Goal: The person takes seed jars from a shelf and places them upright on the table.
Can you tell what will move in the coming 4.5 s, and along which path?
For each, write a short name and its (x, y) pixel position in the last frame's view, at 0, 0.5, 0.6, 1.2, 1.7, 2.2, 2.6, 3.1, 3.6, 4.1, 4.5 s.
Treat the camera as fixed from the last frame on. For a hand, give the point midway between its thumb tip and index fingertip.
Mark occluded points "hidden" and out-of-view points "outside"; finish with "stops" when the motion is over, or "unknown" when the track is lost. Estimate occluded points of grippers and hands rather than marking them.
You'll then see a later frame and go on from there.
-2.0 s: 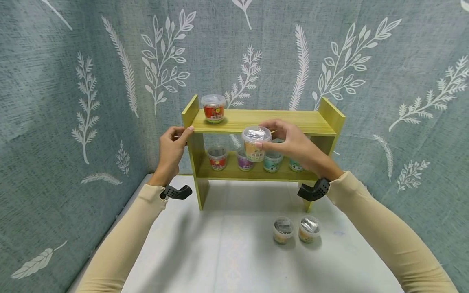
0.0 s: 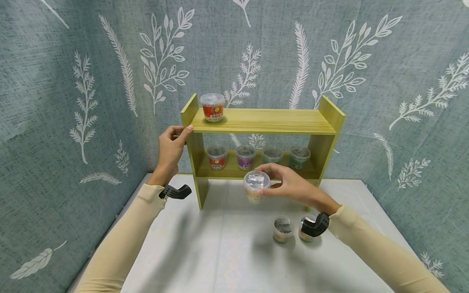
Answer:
seed jar with yellow label: (256, 186) (256, 194) (255, 195) (256, 203) (256, 209) (256, 214) (256, 218) (255, 224) stops
right hand: (250, 182) (250, 190) (250, 191) (249, 200) (250, 205) (250, 210) (249, 215) (248, 221) (247, 224) (249, 222) (249, 219)

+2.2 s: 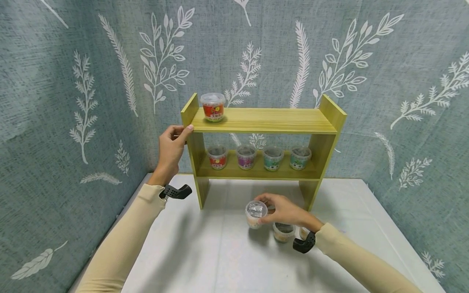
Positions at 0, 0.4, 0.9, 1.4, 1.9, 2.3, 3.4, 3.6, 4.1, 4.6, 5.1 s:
seed jar with yellow label: (256, 214) (257, 218) (256, 224) stops
right hand: (250, 210) (250, 215) (248, 221) (248, 224) (250, 222) (250, 219) (243, 183) (242, 175) (239, 154) (230, 134) (224, 118)

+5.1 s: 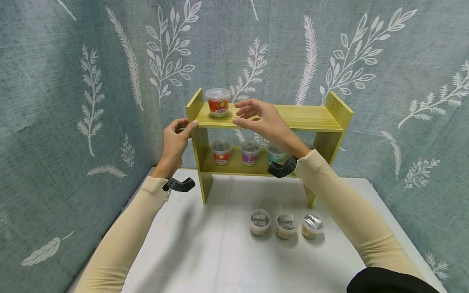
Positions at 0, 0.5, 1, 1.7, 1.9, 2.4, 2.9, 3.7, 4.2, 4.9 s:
seed jar with red label: (218, 103) (218, 103) (218, 103) (218, 103) (218, 102) (219, 103) (221, 104) (227, 112) (230, 119) (232, 129)
right hand: (229, 114) (224, 99) (221, 97) (215, 94) (213, 94) (213, 95) (215, 96) (222, 104) (225, 110) (227, 122)

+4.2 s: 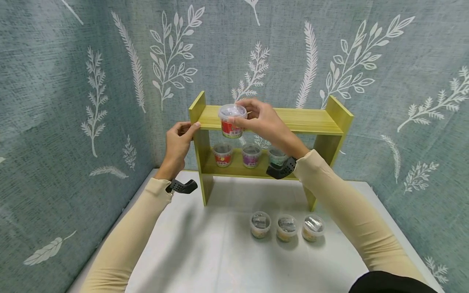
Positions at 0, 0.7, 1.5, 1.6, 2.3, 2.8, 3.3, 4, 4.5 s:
seed jar with red label: (232, 121) (234, 131) (231, 149) (230, 151) (228, 166) (226, 177) (226, 186) (225, 196) (224, 204)
right hand: (227, 113) (230, 124) (226, 142) (226, 144) (223, 162) (221, 173) (220, 182) (220, 192) (218, 201)

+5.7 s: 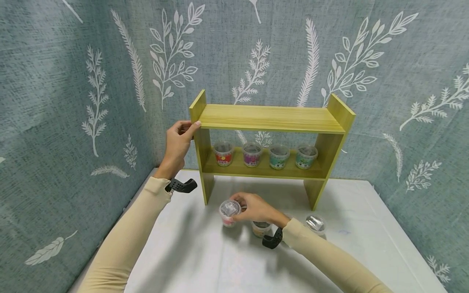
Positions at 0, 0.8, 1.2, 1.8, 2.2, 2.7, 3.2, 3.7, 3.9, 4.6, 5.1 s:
seed jar with red label: (230, 212) (232, 220) stops
right hand: (224, 209) (226, 216) (226, 218) (227, 217) (231, 209) (247, 197) (268, 180) (283, 168) (288, 163) (292, 152) (294, 150)

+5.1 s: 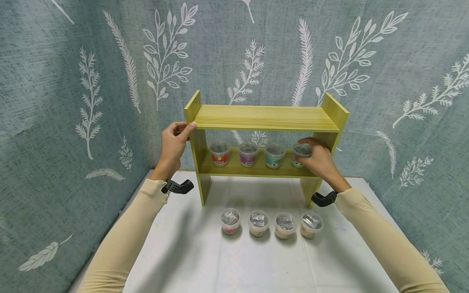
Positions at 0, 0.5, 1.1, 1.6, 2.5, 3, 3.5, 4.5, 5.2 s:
seed jar with green label: (301, 155) (300, 155) (298, 157) (299, 159) (301, 169) (304, 177) (306, 186) (309, 204) (308, 218)
right hand: (289, 149) (289, 149) (290, 155) (289, 155) (293, 164) (295, 172) (297, 180) (301, 197) (300, 211)

